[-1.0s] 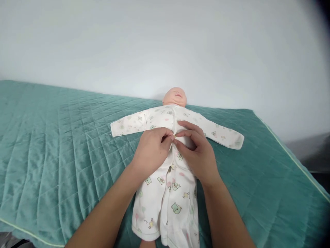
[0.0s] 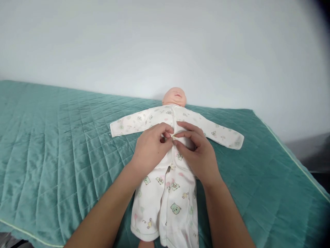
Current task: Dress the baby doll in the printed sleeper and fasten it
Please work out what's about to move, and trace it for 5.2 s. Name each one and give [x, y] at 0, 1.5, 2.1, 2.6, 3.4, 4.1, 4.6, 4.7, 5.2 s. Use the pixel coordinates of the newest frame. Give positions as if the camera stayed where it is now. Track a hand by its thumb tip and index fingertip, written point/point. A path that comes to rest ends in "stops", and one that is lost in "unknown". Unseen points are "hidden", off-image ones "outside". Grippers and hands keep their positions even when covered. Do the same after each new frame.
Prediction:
left hand: [168, 140]/[173, 136] [173, 133]/[169, 140] [173, 134]/[174, 135] [173, 135]/[174, 138] [172, 135]/[174, 131] [177, 133]/[178, 117] [177, 129]/[178, 111] [178, 126]/[178, 108] [175, 119]/[176, 106]
right hand: [177, 141]/[176, 137] [182, 138]/[174, 143] [186, 135]/[185, 127] [179, 138]/[183, 122] [178, 135]/[185, 121] [180, 133]/[179, 121] stops

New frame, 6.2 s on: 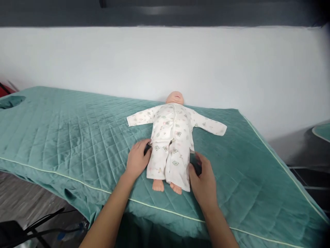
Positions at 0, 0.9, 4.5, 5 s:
left hand: [150, 148]/[152, 140] [135, 135]/[135, 127] [145, 179]/[145, 173] [145, 179]/[145, 173]
right hand: [190, 164]/[194, 152] [195, 153]/[196, 146] unknown

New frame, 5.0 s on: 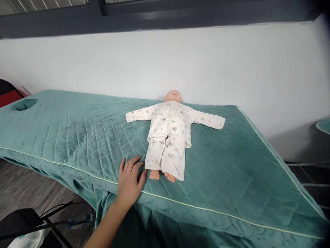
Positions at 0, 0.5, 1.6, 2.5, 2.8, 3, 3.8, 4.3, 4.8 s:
left hand: [144, 170]/[144, 164] [146, 168]/[145, 167] [145, 173]/[144, 172] [144, 181]/[145, 182] [143, 182]/[145, 181] [143, 182]/[146, 182] [144, 182]/[146, 181] [144, 179]/[143, 176] [144, 173]/[145, 173]

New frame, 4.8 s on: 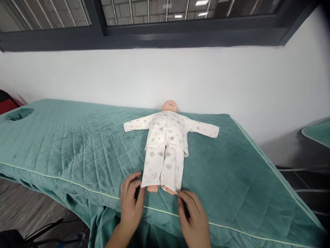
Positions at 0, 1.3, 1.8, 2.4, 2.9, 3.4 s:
left hand: [142, 185]/[143, 184] [157, 123]/[153, 122] [146, 121]/[152, 122] [128, 122]/[131, 117] [126, 123]/[128, 120] [131, 125]/[125, 122]
right hand: [181, 199]/[175, 190] [183, 128]/[184, 128] [191, 124]/[186, 123] [207, 126]/[204, 123] [209, 127]/[208, 123] [208, 132]/[218, 126]

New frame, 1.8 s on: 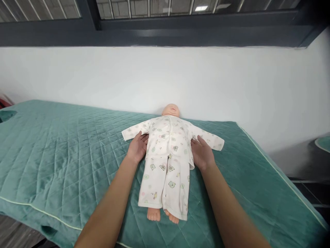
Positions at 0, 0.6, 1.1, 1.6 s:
left hand: [143, 131]/[150, 132] [122, 130]/[126, 125] [120, 132]/[122, 129] [126, 135]/[118, 131]
right hand: [196, 136]/[190, 135] [214, 139]/[211, 134] [217, 140]/[215, 135] [217, 146]/[229, 140]

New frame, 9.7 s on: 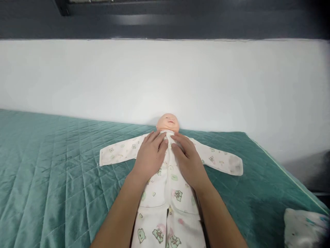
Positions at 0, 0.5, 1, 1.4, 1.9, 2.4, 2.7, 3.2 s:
white printed baby sleeper: [169, 193] [169, 196] [168, 198] [168, 203] [168, 201] [167, 203] stops
left hand: [166, 139]/[168, 133] [165, 139]/[169, 132] [166, 140]/[172, 137] [168, 146]/[172, 144] [170, 149]/[173, 146] [169, 149]/[173, 147] [173, 150]/[179, 152] [165, 165]/[170, 163]
right hand: [173, 143]/[170, 136] [171, 142]/[166, 136] [174, 143]/[172, 137] [179, 157]/[176, 149] [176, 157]/[172, 149] [175, 158]/[171, 149] [177, 158]/[179, 153] [174, 169]/[176, 165]

